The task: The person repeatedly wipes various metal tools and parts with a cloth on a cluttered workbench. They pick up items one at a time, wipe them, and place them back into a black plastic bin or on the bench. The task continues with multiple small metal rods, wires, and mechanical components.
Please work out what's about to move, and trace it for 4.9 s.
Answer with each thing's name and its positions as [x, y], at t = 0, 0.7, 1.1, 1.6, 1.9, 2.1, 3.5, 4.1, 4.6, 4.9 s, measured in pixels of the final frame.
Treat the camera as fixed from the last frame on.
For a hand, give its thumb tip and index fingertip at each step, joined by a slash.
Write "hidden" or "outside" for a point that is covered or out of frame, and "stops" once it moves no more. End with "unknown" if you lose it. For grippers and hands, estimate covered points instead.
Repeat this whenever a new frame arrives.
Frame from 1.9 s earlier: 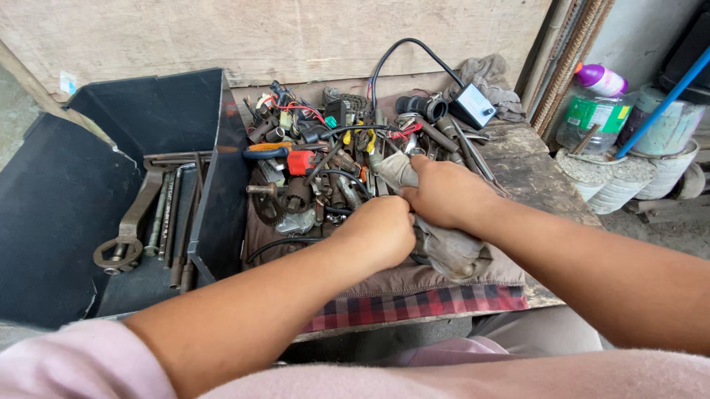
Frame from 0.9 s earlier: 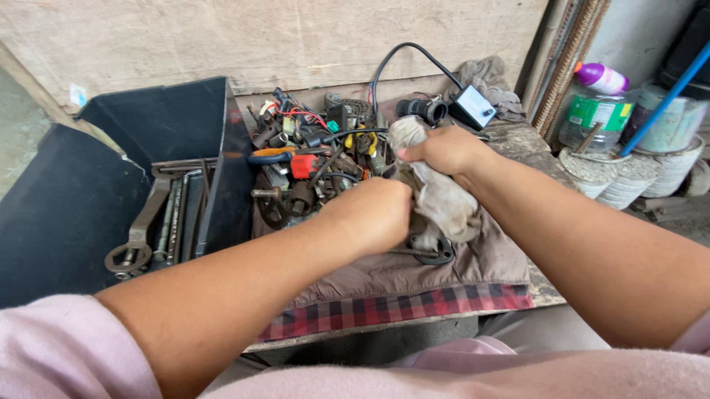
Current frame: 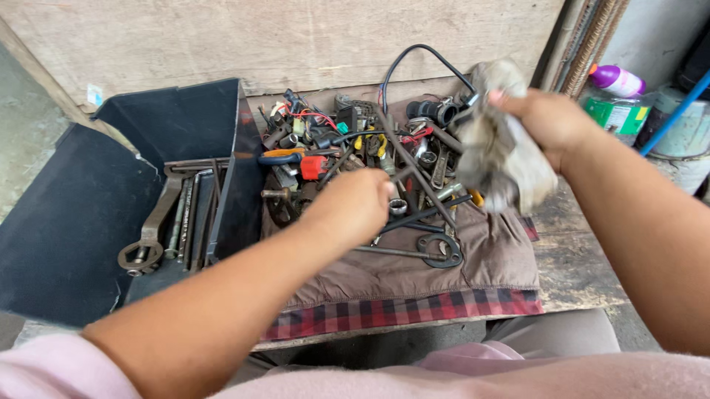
dirty gray rag: [499, 150] [465, 209] [450, 206] [437, 196] [479, 210] [462, 217] [417, 188] [456, 161] [448, 174] [467, 190]
T-handle socket wrench: [390, 183] [394, 169] [385, 164] [377, 150] [390, 145] [389, 160] [409, 161] [417, 101] [411, 106] [417, 135]
left hand: [396, 187]/[392, 199] [397, 176]/[393, 188] [381, 169]/[379, 180] [383, 159]/[378, 171] [386, 158]/[390, 161] [386, 159]/[387, 164] [420, 142]/[422, 127] [358, 62]/[378, 112] [384, 116]/[379, 140] [352, 101]/[356, 133]
right hand: [490, 95]/[482, 108] [417, 152]/[411, 162] [411, 154]/[406, 161] [401, 137]/[401, 143] [441, 129]/[417, 163] [424, 143]/[407, 167] [424, 108]/[410, 113] [420, 103]/[426, 93] [403, 131]/[407, 107] [430, 168]/[439, 147]

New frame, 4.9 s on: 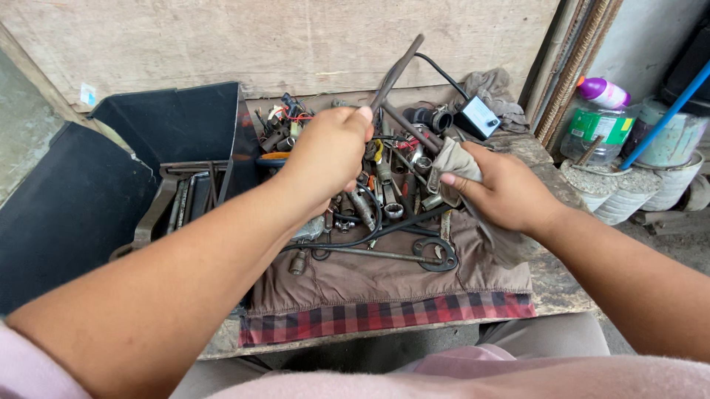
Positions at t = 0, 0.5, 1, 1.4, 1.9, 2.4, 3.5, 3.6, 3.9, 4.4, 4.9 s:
dirty gray rag: [475, 197] [443, 183] [485, 195] [528, 171] [428, 175] [411, 159] [458, 130] [483, 151] [536, 176] [524, 139] [531, 144]
T-handle socket wrench: [427, 142] [426, 140] [425, 174] [400, 129] [428, 124] [461, 102] [438, 130] [442, 144] [435, 156] [408, 167] [410, 165]
left hand: [365, 107]/[368, 138] [372, 112]/[371, 143] [347, 113]/[351, 166] [318, 108]/[340, 160] [378, 111]/[407, 159] [351, 136]/[397, 153] [356, 112]/[390, 157] [361, 124]/[390, 175] [329, 130]/[349, 187] [290, 159]/[285, 202] [281, 147]/[289, 198]
right hand: [439, 174]/[447, 154] [412, 154]/[426, 137] [473, 201]/[477, 180] [583, 121]/[569, 123] [438, 114]/[414, 124] [423, 106]/[398, 120] [494, 85]/[468, 92] [512, 100]/[486, 103] [570, 129]/[559, 135] [523, 124]/[523, 110] [509, 109]/[518, 119]

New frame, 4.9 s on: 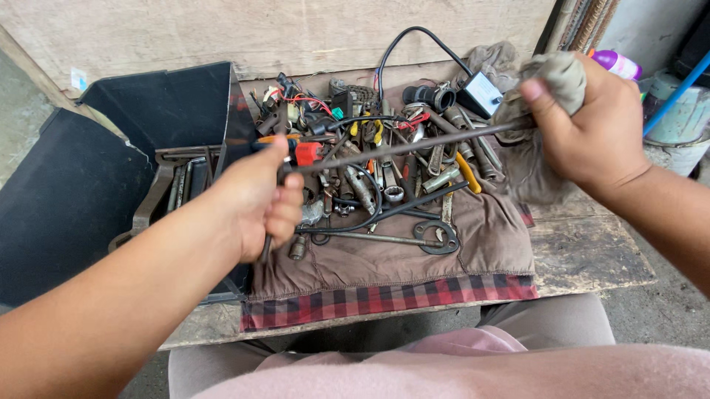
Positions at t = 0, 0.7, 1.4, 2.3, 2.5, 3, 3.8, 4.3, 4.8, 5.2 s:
dirty gray rag: [540, 124] [514, 144] [519, 215] [419, 180] [474, 127] [407, 178] [445, 136] [556, 147] [515, 161] [540, 157]
T-handle socket wrench: [413, 147] [415, 147] [367, 166] [452, 104] [449, 108] [451, 104] [419, 120] [415, 117] [404, 130] [403, 143]
left hand: [278, 130]/[287, 182] [306, 145]/[327, 189] [259, 157]/[284, 201] [336, 130]/[376, 169] [342, 113]/[375, 165] [338, 108]/[381, 142] [334, 98]/[360, 158] [287, 115]/[312, 168] [287, 112]/[304, 169] [289, 135]/[300, 179]
right hand: [517, 86]/[527, 98] [571, 68]/[528, 77] [498, 204]/[494, 175] [421, 115]/[392, 137] [485, 71]/[462, 85] [400, 120]/[390, 123] [449, 85]/[430, 99] [591, 85]/[563, 91] [497, 91]/[500, 115] [502, 100]/[511, 108]

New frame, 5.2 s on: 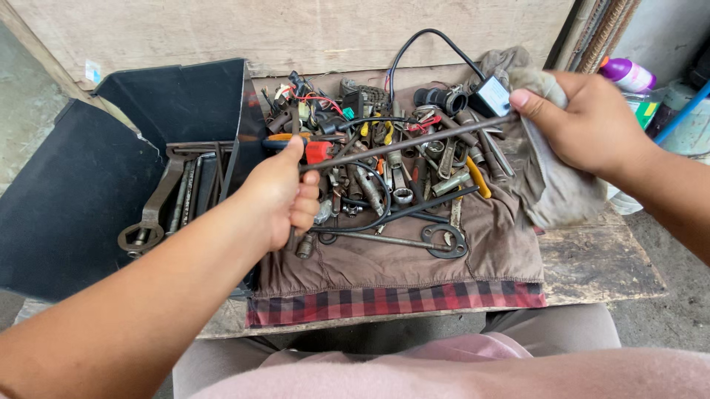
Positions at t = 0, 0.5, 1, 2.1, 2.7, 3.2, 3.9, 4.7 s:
dirty gray rag: [551, 161] [567, 250] [439, 270] [412, 252] [487, 219] [488, 231] [547, 159] [447, 190]
T-handle socket wrench: [413, 143] [417, 165] [368, 105] [203, 217] stops
L-shaped hex key: [343, 153] [343, 153] [343, 153] [343, 153] [349, 150] [354, 148] [356, 106] [395, 137]
left hand: [299, 133]/[308, 176] [319, 88]/[314, 132] [394, 144]/[401, 155] [196, 201]/[179, 188] [344, 145]/[328, 140] [348, 169]/[331, 157] [302, 85]/[313, 107] [380, 120]/[388, 158]
right hand: [514, 102]/[523, 110] [501, 186]/[507, 232] [424, 180]/[403, 190] [379, 198]/[378, 214] [457, 165]/[474, 168] [476, 206]/[491, 182] [552, 119]/[540, 113] [431, 143]/[434, 123]

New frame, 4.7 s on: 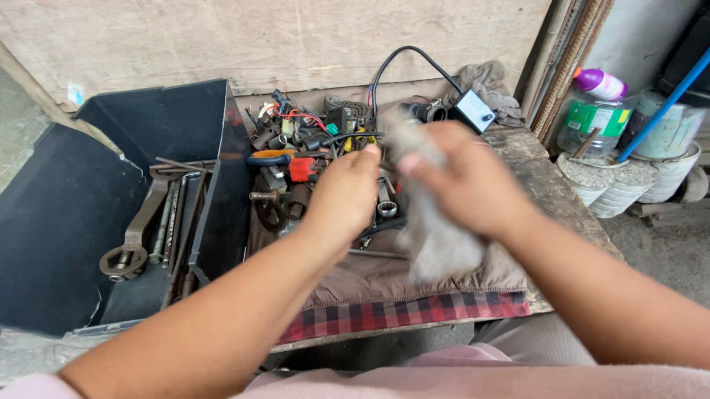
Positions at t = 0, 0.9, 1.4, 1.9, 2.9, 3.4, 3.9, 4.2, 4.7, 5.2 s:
dirty gray rag: [435, 211] [432, 239] [458, 272] [423, 289] [438, 219] [477, 181] [484, 168] [434, 213] [482, 188] [478, 179]
L-shaped hex key: [384, 158] [381, 170] [379, 176] [368, 166] [400, 183] [421, 162] [395, 165] [404, 166] [420, 168] [402, 147]
left hand: [369, 143]/[377, 179] [366, 154]/[372, 185] [344, 132]/[341, 166] [368, 168]/[381, 171] [389, 190]/[391, 213] [405, 184]/[410, 200] [389, 176]/[395, 196] [406, 188]/[408, 208] [403, 193]/[407, 215] [391, 171]/[396, 196]
right hand: [418, 166]/[421, 146] [399, 208]/[407, 181] [423, 221]/[411, 220] [397, 226]/[383, 245] [422, 149]/[433, 173] [460, 126]/[446, 133] [493, 111]/[489, 114] [415, 144]/[423, 154] [457, 111]/[443, 143] [481, 102]/[488, 117]

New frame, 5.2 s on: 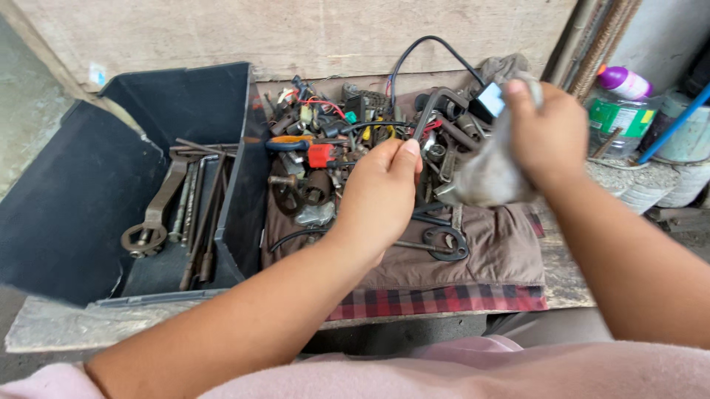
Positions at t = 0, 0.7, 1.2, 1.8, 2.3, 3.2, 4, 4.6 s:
dirty gray rag: [497, 161] [491, 170] [435, 187] [467, 237] [449, 209] [420, 247] [439, 229] [521, 245]
L-shaped hex key: [422, 125] [431, 154] [425, 148] [417, 141] [321, 122] [168, 92] hidden hidden
left hand: [410, 148]/[414, 175] [411, 170]/[410, 188] [421, 186]/[421, 167] [407, 124]/[388, 132] [410, 116]/[392, 135] [105, 122]/[119, 131] [164, 167]/[172, 168] [405, 245]/[400, 237]
right hand: [506, 79]/[511, 97] [478, 103]/[453, 115] [437, 115]/[423, 140] [427, 163]/[415, 182] [417, 146]/[423, 146] [398, 192]/[396, 202] [421, 174]/[420, 184] [478, 225]/[499, 191]

